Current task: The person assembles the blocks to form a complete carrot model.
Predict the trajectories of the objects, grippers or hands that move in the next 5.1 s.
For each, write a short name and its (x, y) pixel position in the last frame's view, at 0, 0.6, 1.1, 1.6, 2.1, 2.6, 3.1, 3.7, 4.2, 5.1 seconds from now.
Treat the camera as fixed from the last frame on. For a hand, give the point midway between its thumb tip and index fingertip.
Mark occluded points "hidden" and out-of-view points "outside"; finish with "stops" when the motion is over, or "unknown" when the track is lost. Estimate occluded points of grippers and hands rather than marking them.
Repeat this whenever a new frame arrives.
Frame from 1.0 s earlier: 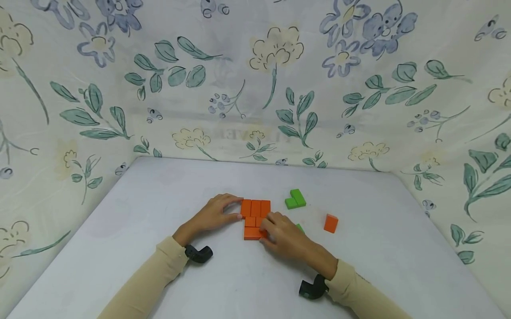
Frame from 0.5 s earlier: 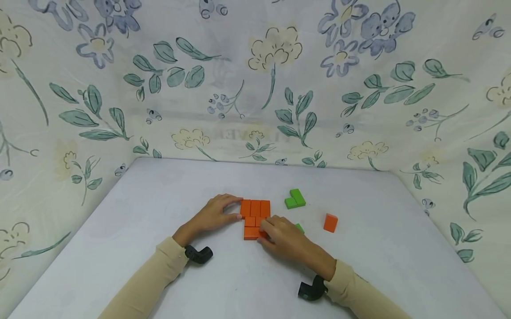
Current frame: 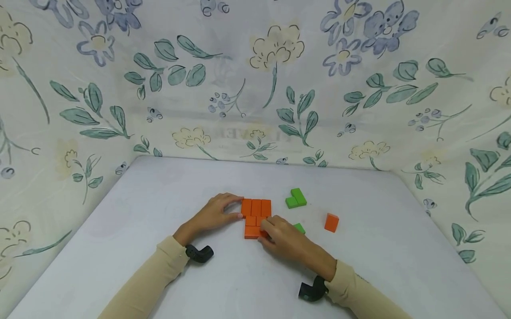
orange triangular block: (331, 222) (331, 222) (331, 222) (331, 222) (327, 220) (318, 219) (319, 216) (319, 215) (319, 213) (296, 212)
right hand: (255, 238) (255, 238) (259, 228) (320, 208) (322, 221) (309, 221) (317, 219) (317, 219) (318, 215) (296, 215)

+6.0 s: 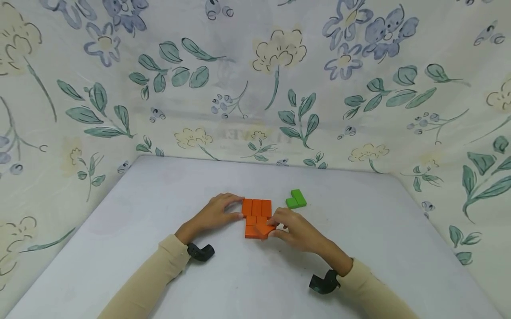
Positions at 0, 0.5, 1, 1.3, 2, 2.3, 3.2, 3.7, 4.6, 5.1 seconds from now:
orange triangular block: (264, 230) (256, 238) stops
long green rectangular block: (299, 198) (299, 198) (299, 198) (299, 198) (299, 198) (303, 198) (304, 194) (289, 183) (257, 196) (258, 196)
right hand: (263, 232) (257, 238) (255, 240) (255, 239) (261, 226) (285, 198) (303, 197) (287, 186) (256, 195) (256, 194)

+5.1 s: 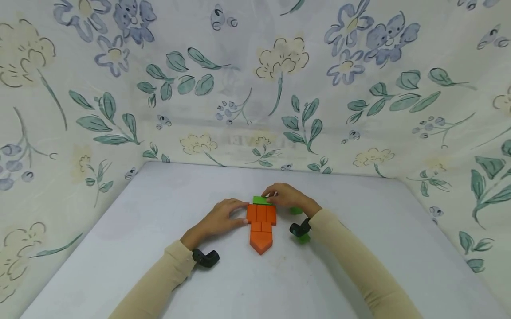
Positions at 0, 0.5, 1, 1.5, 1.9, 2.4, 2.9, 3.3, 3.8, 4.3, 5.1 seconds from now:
small green square block: (296, 211) (296, 211) (296, 211) (296, 211) (297, 209) (296, 209) (298, 202) (289, 192) (275, 192) stops
right hand: (260, 199) (259, 200) (260, 199) (289, 198) (294, 205) (293, 207) (295, 202) (287, 193) (272, 193) stops

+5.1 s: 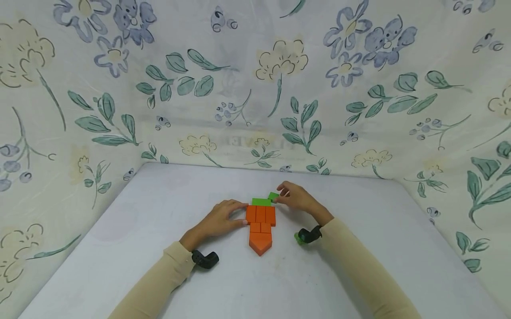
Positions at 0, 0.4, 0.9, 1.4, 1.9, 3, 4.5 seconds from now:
small green square block: (299, 239) (299, 239) (302, 237) (302, 236) (302, 236) (287, 197) (254, 189)
right hand: (271, 196) (287, 206) (297, 232) (299, 236) (300, 236) (285, 198) (250, 190)

